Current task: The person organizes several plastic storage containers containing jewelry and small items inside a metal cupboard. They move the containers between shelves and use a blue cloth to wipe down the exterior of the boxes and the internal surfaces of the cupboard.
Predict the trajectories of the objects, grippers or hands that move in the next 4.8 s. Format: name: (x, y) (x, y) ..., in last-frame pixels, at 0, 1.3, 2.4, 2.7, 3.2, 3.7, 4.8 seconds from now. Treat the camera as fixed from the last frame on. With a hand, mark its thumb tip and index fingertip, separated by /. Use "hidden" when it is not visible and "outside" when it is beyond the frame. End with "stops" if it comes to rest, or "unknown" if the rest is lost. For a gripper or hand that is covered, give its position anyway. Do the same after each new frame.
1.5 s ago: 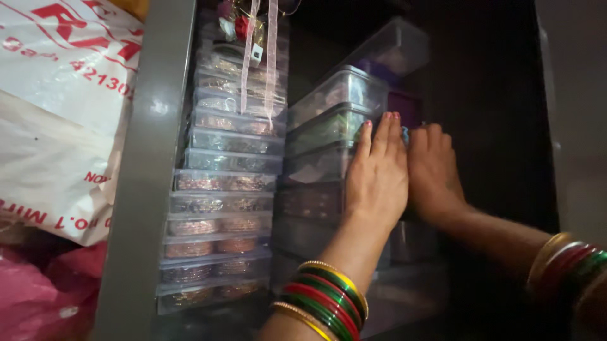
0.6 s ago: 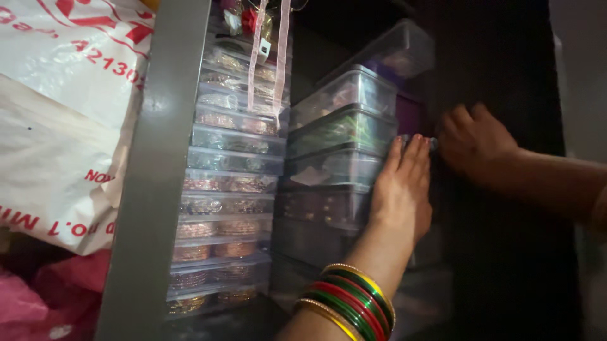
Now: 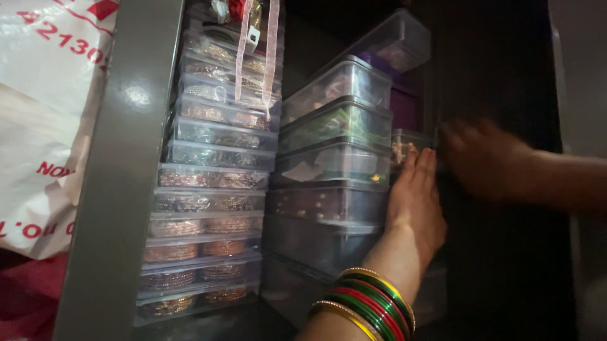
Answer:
left hand: (442, 216)/(434, 172) (461, 212)/(452, 169) (465, 205)/(462, 162) (457, 215)/(451, 171) (447, 222)/(443, 182) (445, 229)/(443, 189) (446, 224)/(443, 190)
right hand: (462, 174)/(447, 144) (480, 171)/(451, 143) (523, 146)/(502, 123) (509, 236)/(478, 208) (494, 269)/(484, 255) (496, 271)/(489, 255) (505, 308)/(499, 296)

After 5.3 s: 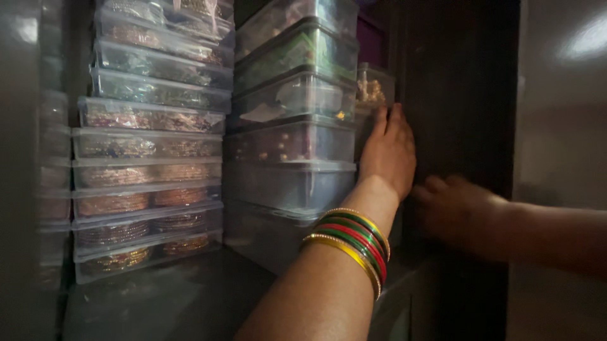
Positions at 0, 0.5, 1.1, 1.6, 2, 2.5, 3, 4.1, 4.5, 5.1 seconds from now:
blue and white cloth: hidden hidden hidden (408, 141) (406, 174) (410, 158) (401, 189) (381, 256) (370, 271) (389, 257)
left hand: (408, 157)/(406, 124) (394, 184)/(396, 138) (390, 196)/(387, 144) (394, 195)/(389, 146) (387, 191)/(378, 141) (391, 190)/(380, 138) (392, 185)/(392, 153) (383, 227)/(392, 207) (372, 235)/(385, 211) (372, 246)/(395, 212)
right hand: (451, 231)/(447, 221) (431, 230)/(432, 222) (421, 186)/(409, 171) (428, 190)/(412, 173) (419, 218)/(401, 195) (426, 211)/(409, 191) (404, 242)/(411, 204) (389, 267)/(379, 250) (384, 277)/(370, 265) (400, 275)/(384, 254)

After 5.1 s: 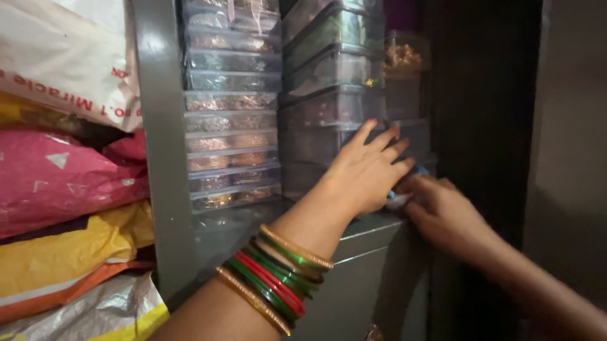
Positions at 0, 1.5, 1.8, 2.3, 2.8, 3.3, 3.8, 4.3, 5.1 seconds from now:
blue and white cloth: (402, 194) (419, 193) (409, 183) (410, 186) (443, 190) (449, 218) (444, 228) (441, 245) (481, 240)
left hand: (387, 185)/(410, 159) (393, 190)/(413, 163) (402, 189)/(408, 163) (393, 211)/(393, 170) (417, 211)/(395, 176) (428, 241)/(419, 192) (415, 260)/(415, 211) (409, 260)/(416, 213) (413, 266)/(427, 220)
right hand: (409, 207)/(400, 193) (422, 210)/(416, 201) (401, 229)/(393, 214) (400, 232)/(393, 213) (419, 232)/(416, 207) (422, 258)/(434, 222) (414, 266)/(424, 234) (408, 284)/(422, 251) (447, 267)/(467, 235)

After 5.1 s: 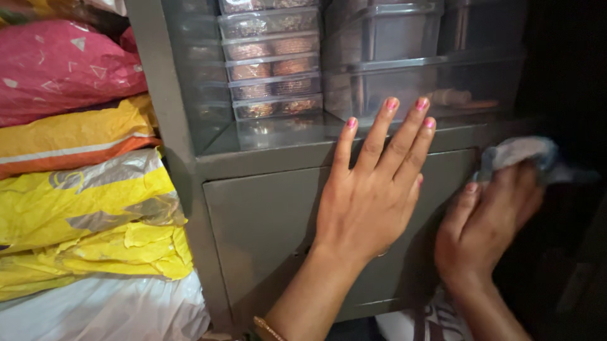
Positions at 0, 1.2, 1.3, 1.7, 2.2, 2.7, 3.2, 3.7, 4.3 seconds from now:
blue and white cloth: (522, 158) (542, 145) (536, 169) (538, 130) (536, 143) (511, 190) (504, 230) (505, 224) (479, 194)
left hand: (407, 176)/(428, 121) (461, 152)/(474, 108) (460, 157)/(477, 111) (467, 157)/(484, 114) (464, 163)/(483, 117) (457, 159)/(481, 116) (459, 154)/(482, 114) (459, 157)/(482, 115) (418, 151)/(384, 100)
right hand: (465, 186)/(503, 151) (489, 166)/(530, 150) (485, 180)/(527, 163) (481, 160)/(524, 136) (484, 178)/(528, 153) (454, 215)/(499, 191) (452, 242)/(496, 220) (457, 230)/(503, 208) (416, 217)/(445, 186)

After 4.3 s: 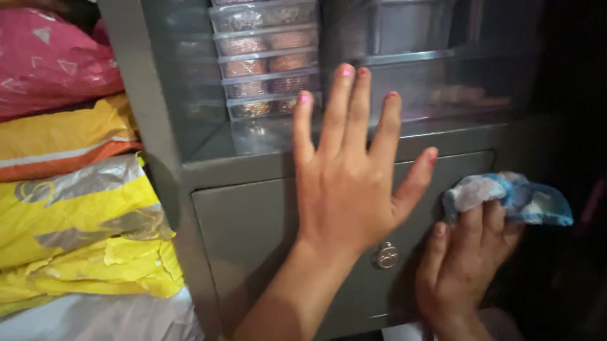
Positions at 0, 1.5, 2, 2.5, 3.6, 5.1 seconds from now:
blue and white cloth: (505, 199) (487, 159) (472, 143) (473, 136) (413, 129) (269, 100)
left hand: (439, 151)/(398, 92) (430, 157)/(376, 131) (418, 158)/(379, 121) (410, 161)/(377, 84) (367, 197)/(352, 113) (325, 164)/(268, 91)
right hand: (431, 224)/(465, 189) (399, 199)/(423, 153) (395, 179)/(414, 139) (398, 177)/(419, 136) (338, 198)/(354, 144) (333, 136)/(315, 119)

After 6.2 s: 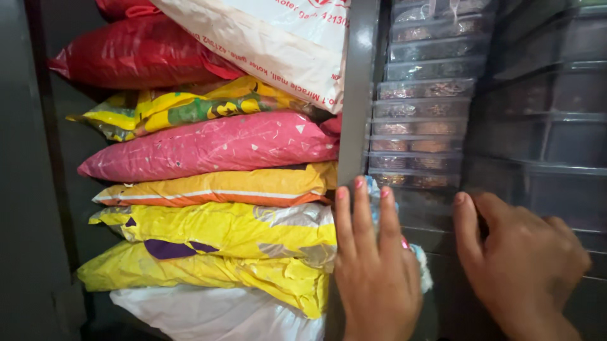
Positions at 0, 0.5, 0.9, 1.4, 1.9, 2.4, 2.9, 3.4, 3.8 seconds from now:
blue and white cloth: (396, 227) (401, 194) (402, 209) (407, 200) (411, 201) (414, 196) (423, 160) (424, 116) (426, 133)
left hand: (402, 239)/(382, 192) (398, 192)/(370, 141) (392, 189)/(364, 140) (388, 182)/(372, 129) (388, 177)/(372, 121) (392, 160)/(380, 104) (398, 127)/(389, 71) (397, 81)/(396, 7) (403, 93)/(407, 16)
right hand: (466, 200)/(477, 209) (429, 208)/(439, 223) (426, 204)/(439, 214) (408, 202)/(405, 179) (408, 204)/(410, 187) (410, 205)/(417, 198) (408, 208)/(416, 201) (413, 202)/(413, 199) (413, 199)/(415, 200)

